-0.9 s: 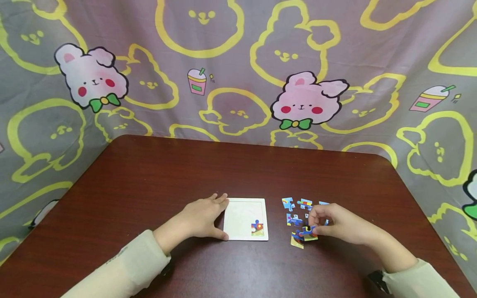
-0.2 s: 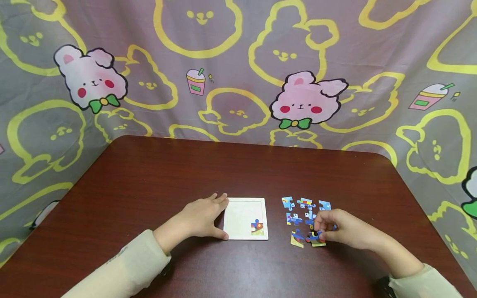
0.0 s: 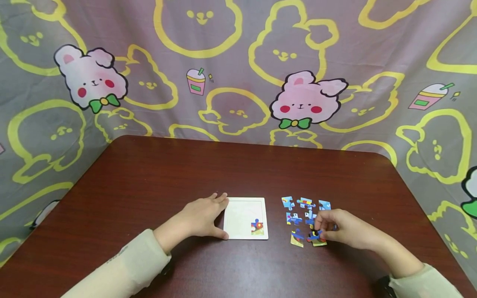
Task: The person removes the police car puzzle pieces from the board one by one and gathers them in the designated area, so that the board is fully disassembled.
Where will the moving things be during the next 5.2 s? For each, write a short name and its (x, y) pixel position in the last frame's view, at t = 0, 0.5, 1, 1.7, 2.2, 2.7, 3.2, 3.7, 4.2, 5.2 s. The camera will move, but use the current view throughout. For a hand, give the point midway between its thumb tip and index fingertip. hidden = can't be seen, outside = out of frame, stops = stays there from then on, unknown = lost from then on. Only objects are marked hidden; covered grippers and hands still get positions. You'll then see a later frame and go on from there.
blue, red and yellow corner puzzle piece: (257, 227) (257, 227) (257, 227) (257, 227) (257, 227) (258, 227) (258, 226) (257, 226) (257, 226) (288, 224)
right hand: (318, 235) (321, 236) (307, 230) (267, 222) (256, 227) (255, 230) (256, 230) (255, 228) (255, 226) (285, 225)

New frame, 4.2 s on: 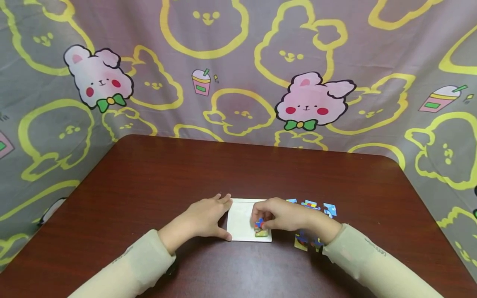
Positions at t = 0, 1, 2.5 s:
blue, red and yellow corner puzzle piece: (261, 228) (292, 228) (347, 246)
right hand: (258, 229) (289, 228) (344, 243)

